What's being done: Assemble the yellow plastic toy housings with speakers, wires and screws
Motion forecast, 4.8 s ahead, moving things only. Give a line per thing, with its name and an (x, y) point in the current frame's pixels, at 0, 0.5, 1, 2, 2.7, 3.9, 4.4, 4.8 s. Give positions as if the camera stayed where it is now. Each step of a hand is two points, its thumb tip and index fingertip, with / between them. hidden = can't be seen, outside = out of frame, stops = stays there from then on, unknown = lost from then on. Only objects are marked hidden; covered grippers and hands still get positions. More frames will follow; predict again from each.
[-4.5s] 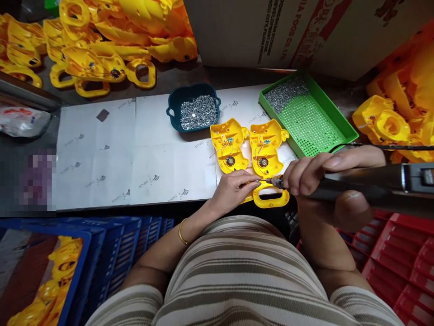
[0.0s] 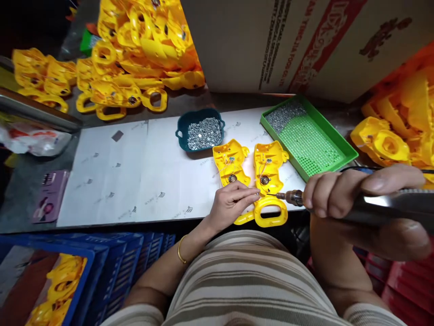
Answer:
grey electric screwdriver: (373, 205) (364, 210) (351, 210) (344, 183) (329, 173) (356, 200) (351, 205) (346, 210)
yellow toy housing with speaker: (268, 179) (268, 179) (268, 179) (267, 180) (264, 180) (261, 186) stops
left hand: (257, 199)/(261, 192) (264, 203)/(267, 197) (265, 205)/(266, 201) (270, 231)/(277, 208) (269, 231)/(267, 218) (242, 231)/(246, 208) (210, 160)/(215, 152) (213, 143)/(214, 140)
right hand: (399, 226)/(372, 194) (388, 232)/(365, 201) (363, 233)/(341, 205) (293, 192)/(289, 173) (280, 183)/(279, 169) (354, 204)/(351, 182) unknown

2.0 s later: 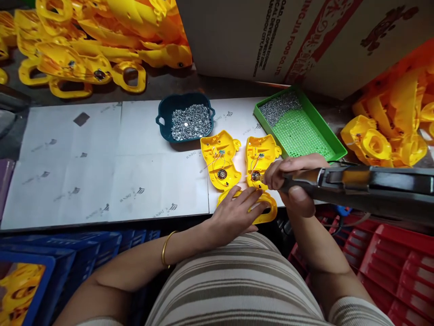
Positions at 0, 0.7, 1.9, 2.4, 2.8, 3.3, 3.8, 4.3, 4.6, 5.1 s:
grey electric screwdriver: (346, 184) (330, 173) (353, 201) (349, 208) (345, 214) (340, 222) (354, 210) (347, 253) (337, 246) (339, 232)
yellow toy housing with speaker: (258, 175) (255, 175) (253, 184) stops
left hand: (259, 227)/(266, 204) (257, 227)/(255, 214) (230, 228)/(234, 204) (196, 152)/(202, 143) (201, 133)/(201, 130) (191, 125)/(192, 122) (182, 116)/(185, 115) (239, 204)/(239, 200) (241, 205)/(242, 202) (244, 208)/(242, 197)
right hand: (288, 192)/(284, 170) (274, 182)/(274, 166) (350, 206)/(351, 182) unknown

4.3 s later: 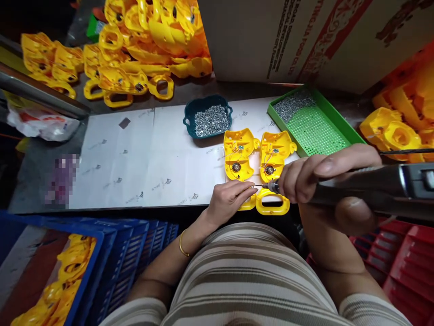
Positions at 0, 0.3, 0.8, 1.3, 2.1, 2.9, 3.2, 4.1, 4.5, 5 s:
grey electric screwdriver: (353, 188) (346, 191) (347, 181) (321, 151) (293, 142) (286, 137) (315, 140) (335, 173) (347, 181) (347, 183)
left hand: (256, 191)/(256, 188) (257, 192)/(258, 190) (260, 194)/(259, 185) (248, 190)/(235, 163) (248, 191)/(235, 164) (249, 191)/(235, 164) (254, 195)/(238, 165) (215, 120)/(219, 121) (211, 117)/(216, 114) (211, 116)/(214, 111)
right hand: (347, 203)/(327, 175) (334, 206)/(318, 179) (333, 204)/(310, 173) (275, 167)/(269, 151) (257, 162)/(252, 148) (245, 171)/(241, 156) (305, 159)/(288, 139) (328, 185)/(308, 169) (323, 198)/(306, 176) (313, 197)/(298, 176)

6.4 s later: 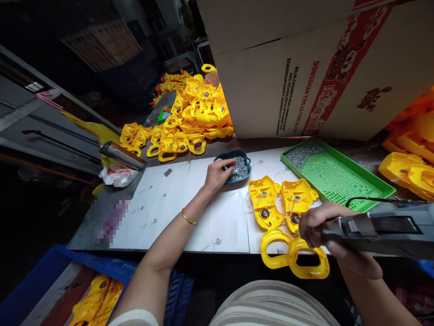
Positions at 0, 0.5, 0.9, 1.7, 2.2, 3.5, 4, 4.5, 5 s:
grey electric screwdriver: (366, 231) (355, 236) (342, 237) (324, 233) (318, 219) hidden (276, 205) outside outside
left hand: (234, 168)/(237, 162) (269, 223)/(272, 216) (280, 235)/(279, 233) (282, 241)/(284, 239) (277, 234)/(252, 201) (272, 230)/(251, 201) (270, 232)/(261, 209) (272, 233)/(256, 206) (295, 278)/(304, 260)
right hand: (329, 245)/(311, 224) (373, 252)/(346, 224) (369, 260)/(345, 233) (335, 252)/(320, 232) (327, 227)/(314, 207) unknown

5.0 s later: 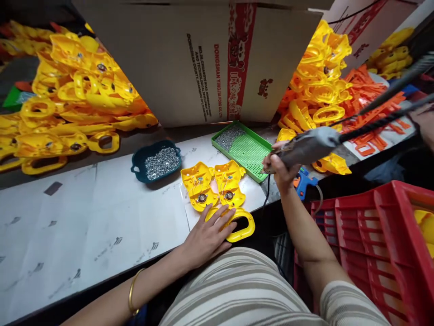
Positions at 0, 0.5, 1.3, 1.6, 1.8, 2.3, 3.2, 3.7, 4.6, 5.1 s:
grey electric screwdriver: (305, 149) (282, 149) (287, 164) stops
yellow toy housing with speaker: (202, 197) (191, 189) (192, 178) (193, 178) (189, 179) stops
yellow toy housing with speaker: (231, 196) (216, 201) (214, 201) (208, 207) (195, 210) (190, 213) (186, 217) stops
blue hot glue gun: (304, 180) (304, 180) (304, 177) (337, 191) (322, 218) (272, 198) (261, 209) stops
left hand: (231, 243)/(236, 225) (183, 233)/(204, 234) (197, 238)/(207, 214) (181, 241)/(197, 219) (163, 245)/(183, 219) (228, 221)/(219, 186) (226, 223)/(216, 190) stops
right hand: (273, 156)/(275, 150) (256, 167)/(258, 159) (299, 187)/(304, 188) (314, 212)/(318, 201) (298, 239)/(300, 223) (264, 221)/(257, 209) (259, 220)/(254, 228) (259, 223)/(259, 233) (257, 224)/(265, 239) (258, 225)/(266, 240)

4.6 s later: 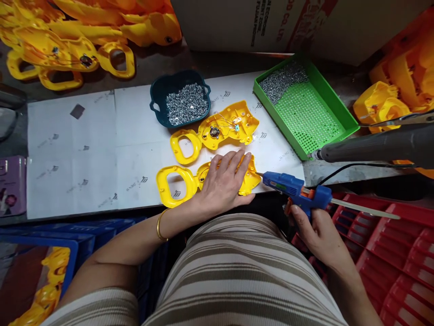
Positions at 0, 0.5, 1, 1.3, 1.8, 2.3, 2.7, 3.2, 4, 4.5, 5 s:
yellow toy housing with speaker: (214, 132) (214, 132) (214, 132) (214, 132) (207, 133) (211, 138) (210, 138) (210, 138) (210, 138) (211, 138) (204, 132)
blue hot glue gun: (298, 191) (298, 191) (297, 188) (305, 186) (306, 169) (293, 157) (289, 154) (290, 152) (290, 151) (298, 163) (411, 205)
left hand: (251, 192)/(248, 156) (251, 193)/(247, 155) (249, 193)/(246, 154) (250, 198)/(245, 156) (255, 141)/(247, 94) (253, 154)/(256, 110) (253, 154)/(258, 110) (255, 153)/(258, 111) (254, 153)/(257, 111) (253, 152)/(257, 110) (254, 145)/(257, 105)
right hand: (290, 208)/(292, 223) (291, 209)/(294, 225) (296, 203)/(287, 212) (296, 202)/(282, 199) (289, 185)/(282, 193) (281, 171)/(273, 168) (278, 168)/(271, 167) (278, 165)/(275, 171) (278, 167)/(278, 174) (288, 178)/(276, 180) (398, 210)/(375, 203)

